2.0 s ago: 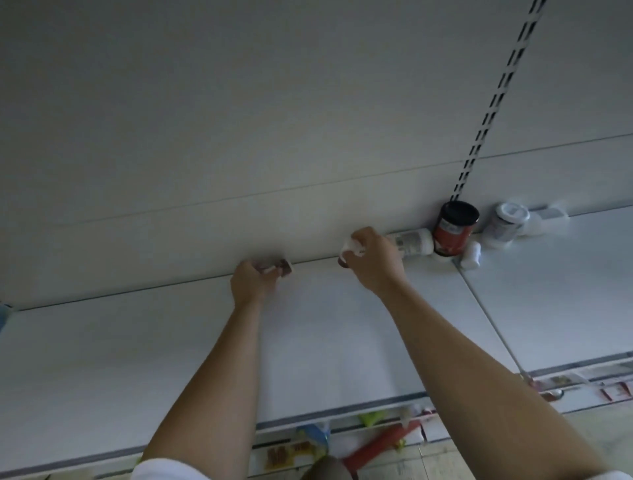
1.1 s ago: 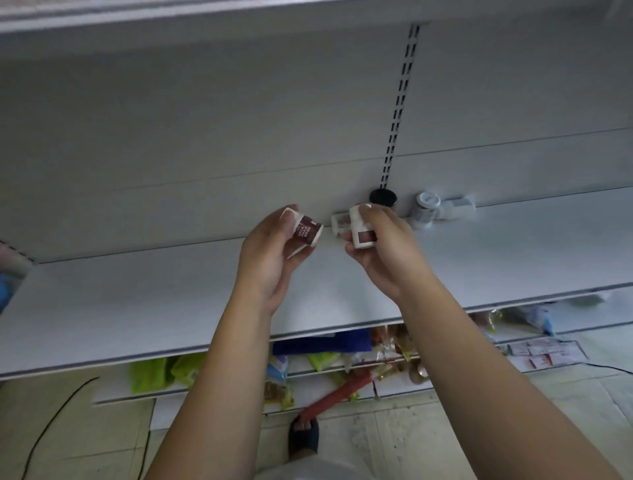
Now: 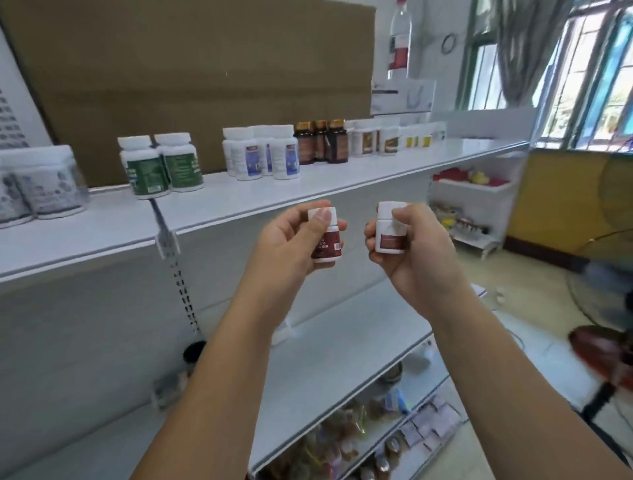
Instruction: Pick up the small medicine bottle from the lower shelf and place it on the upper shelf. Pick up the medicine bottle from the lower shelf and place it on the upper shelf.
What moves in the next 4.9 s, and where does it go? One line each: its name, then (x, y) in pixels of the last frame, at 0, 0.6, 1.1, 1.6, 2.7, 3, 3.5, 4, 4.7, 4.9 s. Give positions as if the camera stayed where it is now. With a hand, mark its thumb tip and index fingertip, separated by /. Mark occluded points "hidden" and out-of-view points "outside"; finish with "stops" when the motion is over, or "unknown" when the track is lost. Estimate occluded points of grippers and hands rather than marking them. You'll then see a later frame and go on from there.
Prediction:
small white bottle with maroon label: (325, 237) (489, 132) (469, 117) (440, 127) (425, 135) (430, 133) (430, 133) hidden hidden hidden
small white bottle with maroon label: (391, 229) (531, 139) (486, 120) (453, 126) (438, 134) (445, 132) (445, 132) hidden hidden hidden
left hand: (322, 212)/(333, 207) (492, 120)/(488, 124) (476, 109)/(466, 107) (443, 123)/(435, 120) (426, 130)/(418, 127) (435, 116)/(421, 114) (463, 159)/(442, 151) (448, 432)/(420, 420) (306, 470)/(285, 462) (267, 421)/(249, 416)
right hand: (388, 214)/(378, 212) (522, 129)/(517, 131) (479, 116)/(479, 116) (450, 126)/(447, 125) (438, 134)/(437, 124) (457, 129)/(449, 119) (517, 143)/(501, 133) (496, 309)/(480, 297) (361, 391)/(344, 380) (321, 367)/(308, 357)

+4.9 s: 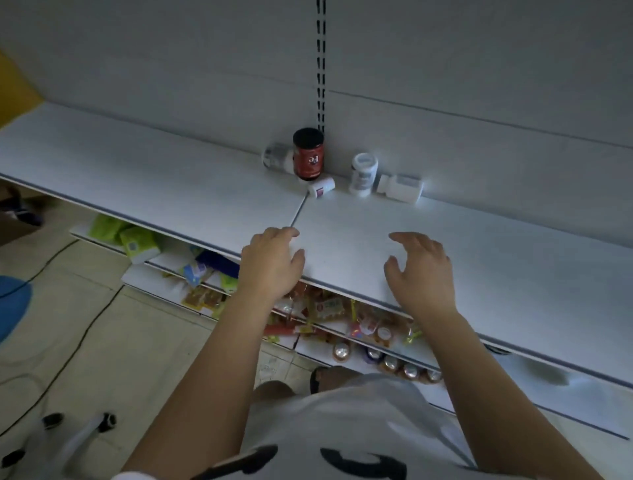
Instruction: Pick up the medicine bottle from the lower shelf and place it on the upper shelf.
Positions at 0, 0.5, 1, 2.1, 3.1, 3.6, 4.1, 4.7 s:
small white bottle with maroon label: (321, 187) (324, 185) (285, 170) hidden hidden outside outside hidden
white jar with gray label and blue logo: (363, 174) (358, 165) (343, 180) hidden hidden outside outside hidden
left hand: (300, 249)/(295, 231) (322, 191)/(310, 186) (292, 159)/(294, 160) unknown
right hand: (394, 260)/(392, 236) (349, 168)/(371, 157) (348, 185)/(343, 182) unknown

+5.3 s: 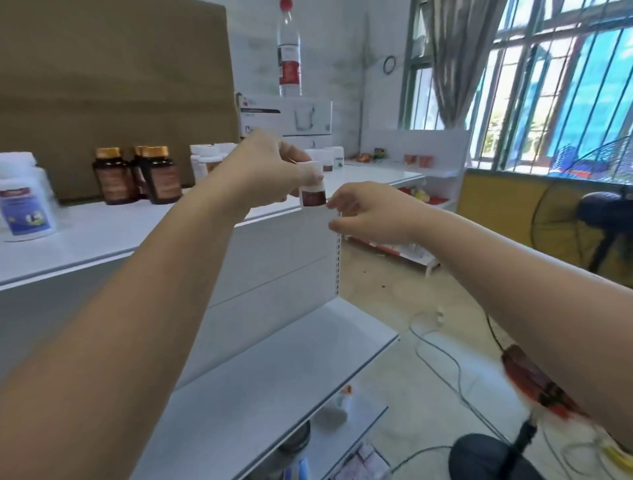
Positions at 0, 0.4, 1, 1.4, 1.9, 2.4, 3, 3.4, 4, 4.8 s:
small white bottle with maroon label: (312, 185) (355, 152) (340, 154) (324, 160) (327, 162) (323, 162) (323, 162) (323, 162) hidden hidden
left hand: (325, 174)/(315, 171) (362, 144)/(352, 145) (344, 147)/(335, 144) (325, 155)/(316, 152) (326, 156)/(318, 150) (323, 157)/(313, 152) (324, 173)/(309, 185) (254, 310)/(217, 319) outside outside
right hand: (326, 223)/(325, 205) (369, 176)/(363, 166) (354, 173)/(349, 181) (355, 174)/(346, 177) (355, 173)/(345, 177) (356, 173)/(344, 173) (365, 170)/(350, 161) (356, 245)/(332, 226) outside/(215, 478) (105, 443)/(104, 410)

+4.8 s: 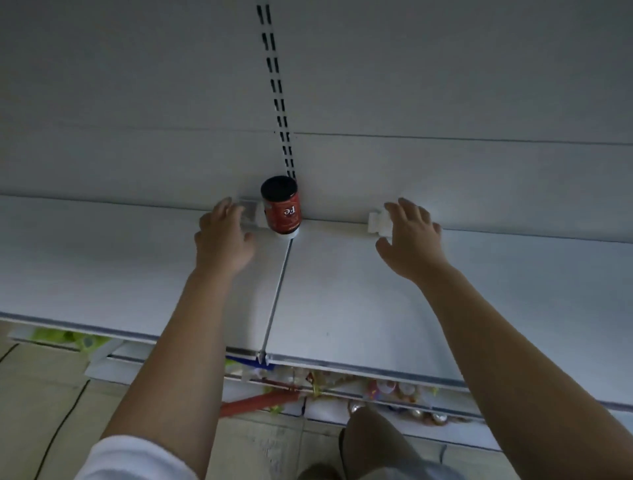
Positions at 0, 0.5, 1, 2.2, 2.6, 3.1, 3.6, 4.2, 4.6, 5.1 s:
white jar with gold label: (248, 214) (246, 228) (235, 275) hidden hidden hidden hidden hidden hidden hidden
white bottle with blue label: (384, 223) (379, 236) (370, 298) hidden hidden hidden hidden hidden hidden hidden
left hand: (246, 236)/(242, 209) (256, 237)/(224, 223) (247, 250)/(251, 249) unknown
right hand: (382, 240)/(388, 205) (372, 252)/(390, 230) (358, 269)/(356, 275) unknown

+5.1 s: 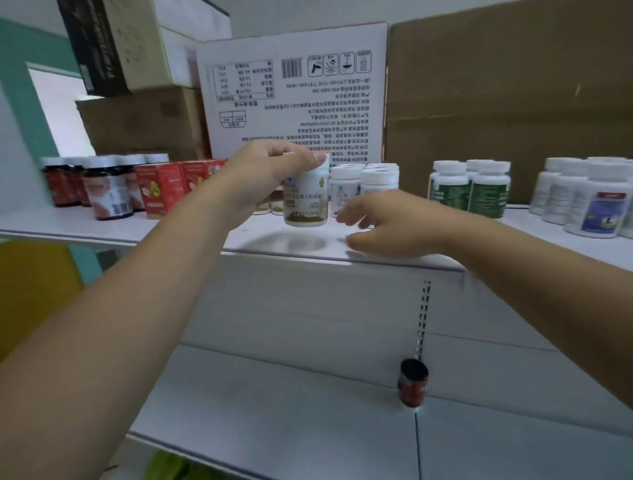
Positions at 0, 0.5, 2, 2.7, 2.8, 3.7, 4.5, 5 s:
white jar with gold label: (307, 190) (267, 194) (275, 195) stops
dark bottle with red Fe label: (412, 384) (412, 384) (412, 384) (412, 384) (412, 384) (424, 436) (229, 424) outside
left hand: (325, 158)/(318, 166) (277, 175)/(274, 171) (229, 321)/(229, 295) (326, 449)/(320, 429) (332, 433)/(326, 414) (327, 442)/(321, 432) (183, 466)/(195, 438) outside
right hand: (346, 236)/(335, 216) (271, 231)/(273, 227) (515, 340)/(503, 325) outside/(493, 455) (463, 451)/(467, 427) (419, 433)/(424, 448) (208, 455)/(213, 403) outside

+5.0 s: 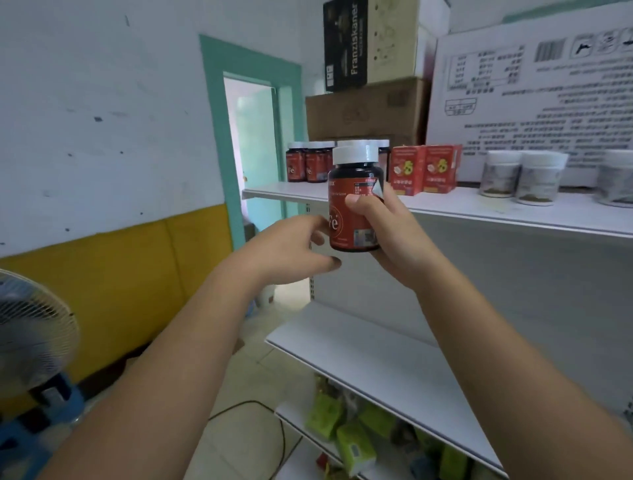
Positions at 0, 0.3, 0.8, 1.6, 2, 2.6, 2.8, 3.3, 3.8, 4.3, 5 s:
dark bottle with red Fe label: (355, 197) (307, 155) (287, 149) (298, 165) (298, 165) (298, 165) (299, 165) (300, 165) (305, 166) (301, 165) (299, 165)
left hand: (342, 259)/(340, 234) (297, 204)/(299, 184) (284, 185)/(284, 177) (286, 186)/(291, 183) (287, 186)/(290, 186) (280, 182)/(288, 181) (280, 178)/(288, 178) (288, 177)/(287, 158) (293, 177)/(300, 154) (298, 176)/(303, 154) (300, 168)/(305, 155)
right hand: (347, 200)/(345, 182) (293, 153)/(305, 146) (273, 148)/(285, 145) (291, 173)/(313, 159) (293, 171)/(314, 160) (294, 173)/(314, 159) (296, 173)/(314, 160) (295, 169)/(322, 155) (298, 168)/(318, 154) (291, 162)/(322, 149) (289, 164)/(315, 150)

